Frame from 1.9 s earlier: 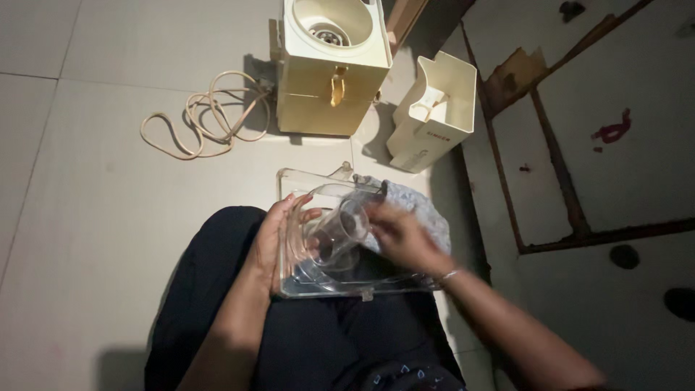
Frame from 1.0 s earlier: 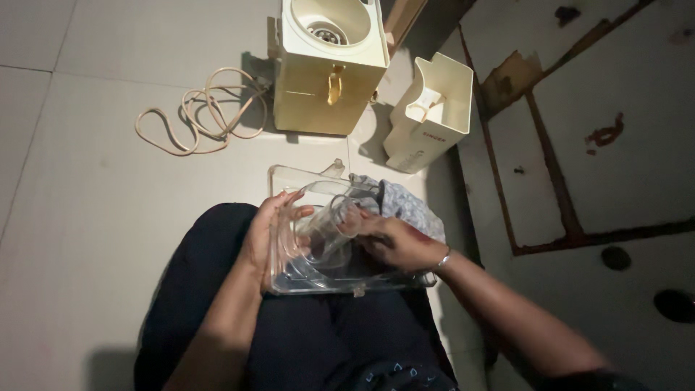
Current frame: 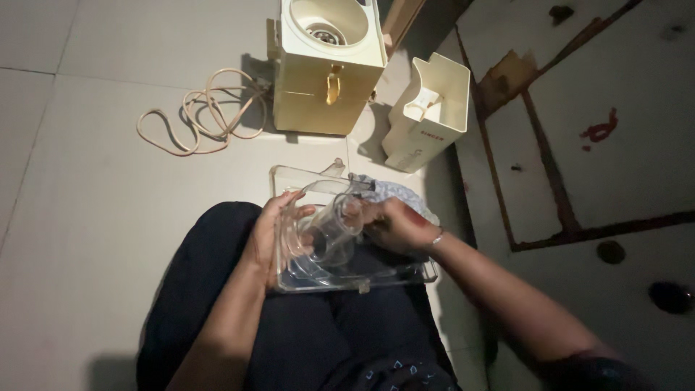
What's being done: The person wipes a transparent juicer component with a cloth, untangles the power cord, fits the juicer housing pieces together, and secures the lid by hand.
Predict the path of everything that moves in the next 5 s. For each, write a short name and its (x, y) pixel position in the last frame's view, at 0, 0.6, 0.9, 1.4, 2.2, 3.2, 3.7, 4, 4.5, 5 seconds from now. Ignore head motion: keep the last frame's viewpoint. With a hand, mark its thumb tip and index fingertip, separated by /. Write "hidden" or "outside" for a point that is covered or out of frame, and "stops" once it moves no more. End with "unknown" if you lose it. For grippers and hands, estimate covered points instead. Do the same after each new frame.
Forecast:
grey patterned cloth: (397, 198) (403, 199) (399, 191) (410, 211) (411, 202) (395, 201) (409, 212) (415, 223) (406, 204) (409, 215)
right hand: (363, 227)/(358, 230) (377, 228)/(359, 219) (370, 222)/(354, 202) (398, 264)/(391, 258) (371, 228)/(369, 221) (396, 206)/(404, 207) (378, 265)/(372, 260) (341, 269)/(339, 263) (385, 240)/(382, 235) (368, 269)/(354, 271)

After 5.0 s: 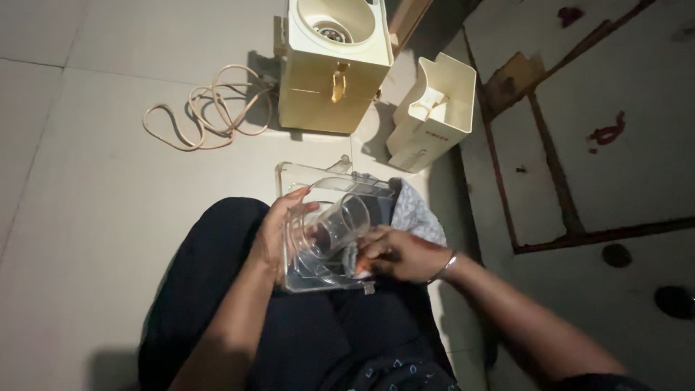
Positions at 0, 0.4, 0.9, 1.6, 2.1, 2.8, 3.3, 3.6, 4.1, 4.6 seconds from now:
grey patterned cloth: (413, 217) (411, 214) (408, 219) (425, 232) (420, 229) (411, 220) (402, 211) (397, 210) (406, 229) (391, 227)
right hand: (372, 271)/(358, 273) (401, 235)/(396, 231) (408, 231)/(404, 226) (372, 263)/(356, 263) (426, 197)/(412, 196) (374, 247)/(375, 209) (371, 220)/(355, 202) (376, 231)/(391, 206) (397, 252)/(389, 249) (377, 227)/(374, 222)

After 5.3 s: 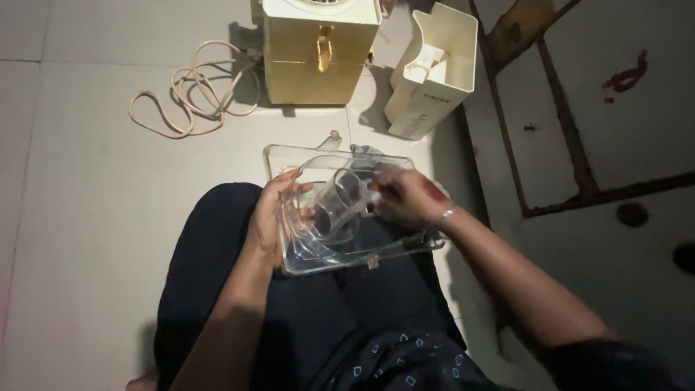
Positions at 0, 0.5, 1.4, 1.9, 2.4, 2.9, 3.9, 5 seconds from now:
transparent juicer lid: (349, 210) (354, 210) (109, 219) (58, 261) (79, 252) (83, 243) (112, 223) (112, 223)
grey patterned cloth: (389, 190) (395, 193) (423, 199) stops
cream juicer motor base: (315, 61) (315, 61) (315, 61) (315, 61) (315, 61) (315, 65) (297, 63) (310, 116)
cream juicer bowl housing: (321, 9) (321, 9) (321, 9) (321, 9) (321, 9) outside outside (304, 48)
left hand: (283, 179)/(297, 172) (290, 184)/(302, 172) (29, 264)/(55, 244) (59, 308)/(52, 307) (69, 299)/(71, 291) (71, 300)/(63, 295) (186, 174)/(179, 152) (250, 67)/(207, 69)
right hand: (380, 203)/(375, 191) (387, 193)/(383, 181) (392, 106)/(406, 67) (365, 55)/(372, 28) (374, 70)/(393, 32) (374, 54)/(372, 49) (349, 91)/(347, 95) (357, 146)/(334, 146)

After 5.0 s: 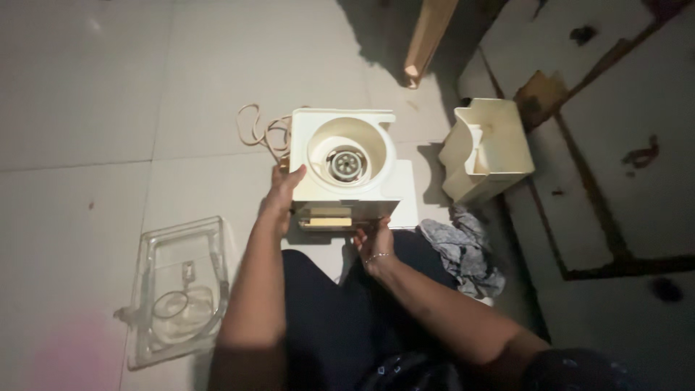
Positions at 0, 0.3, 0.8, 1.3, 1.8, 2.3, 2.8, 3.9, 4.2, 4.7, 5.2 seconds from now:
cream juicer motor base: (350, 201) (350, 198) (337, 196) (332, 206) stops
cream juicer bowl housing: (344, 155) (345, 152) (328, 157) (313, 157) (319, 160) (261, 143) (284, 170) (318, 162) (319, 164) stops
cream pulp container: (489, 149) (489, 149) (489, 149) (492, 147) (478, 144) (422, 138) (396, 155) (389, 154) stops
left hand: (306, 169)/(274, 167) (311, 169)/(279, 176) (292, 177)/(250, 175) (338, 207)/(318, 181) (336, 210)/(326, 181) (294, 209)/(278, 181) (305, 228)/(294, 204) (335, 213)/(326, 188) (336, 216)/(330, 190) (338, 212)/(334, 185) (300, 154)/(286, 138)
right hand: (389, 216)/(369, 215) (393, 207)/(385, 207) (381, 212)/(385, 192) (505, 160)/(523, 148) (507, 150)/(507, 144) (459, 148)/(454, 141) (427, 163)/(423, 160) (418, 166)/(419, 159) (418, 165)/(420, 158) (416, 163)/(417, 154) (371, 183)/(366, 137)

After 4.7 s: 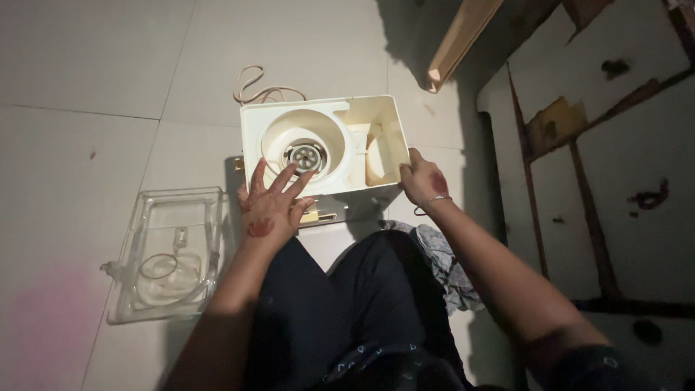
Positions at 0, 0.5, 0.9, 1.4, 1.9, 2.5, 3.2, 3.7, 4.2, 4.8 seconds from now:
beige power cord: (261, 89) (261, 89) (261, 89) (261, 89) (280, 79) (223, 104) outside (293, 36) (381, 88) (370, 110)
left hand: (311, 204)/(311, 174) (278, 137)/(266, 117) (238, 98)/(236, 103) (275, 145)/(281, 121) (282, 123)/(284, 85) (246, 118)/(233, 119) outside unknown
right hand: (403, 165)/(406, 155) (349, 178)/(351, 129) (344, 183)/(336, 147) (351, 179)/(341, 142) (352, 183)/(343, 145) (349, 183)/(342, 145) (355, 199)/(354, 160) (338, 166)/(373, 108) (412, 71)/(382, 49) (438, 72)/(415, 93)

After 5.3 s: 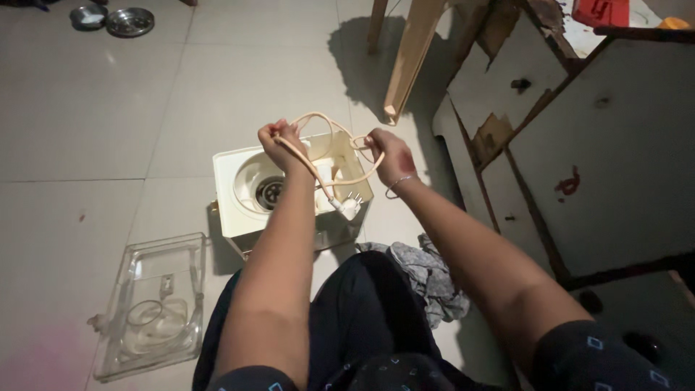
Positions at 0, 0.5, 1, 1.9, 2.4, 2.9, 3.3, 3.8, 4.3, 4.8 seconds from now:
beige power cord: (335, 157) (340, 162) (336, 154) (347, 159) (351, 163) (350, 162) (357, 166) (348, 163) (351, 183) (350, 194)
left hand: (284, 121)/(280, 127) (307, 150)/(305, 148) (267, 98)/(272, 113) (324, 184)/(336, 161) (354, 186)/(346, 163) (366, 196)/(354, 196) (361, 191)/(349, 166) (354, 194)/(315, 144) (359, 228)/(360, 202) (362, 206)/(361, 195)
right hand: (369, 141)/(370, 143) (369, 169)/(359, 163) (360, 180)/(350, 166) (397, 154)/(398, 161) (401, 137)/(397, 162) (383, 115)/(380, 149) (372, 118)/(376, 124) (356, 149)/(361, 138) (369, 206)/(359, 205) (336, 177)/(334, 164)

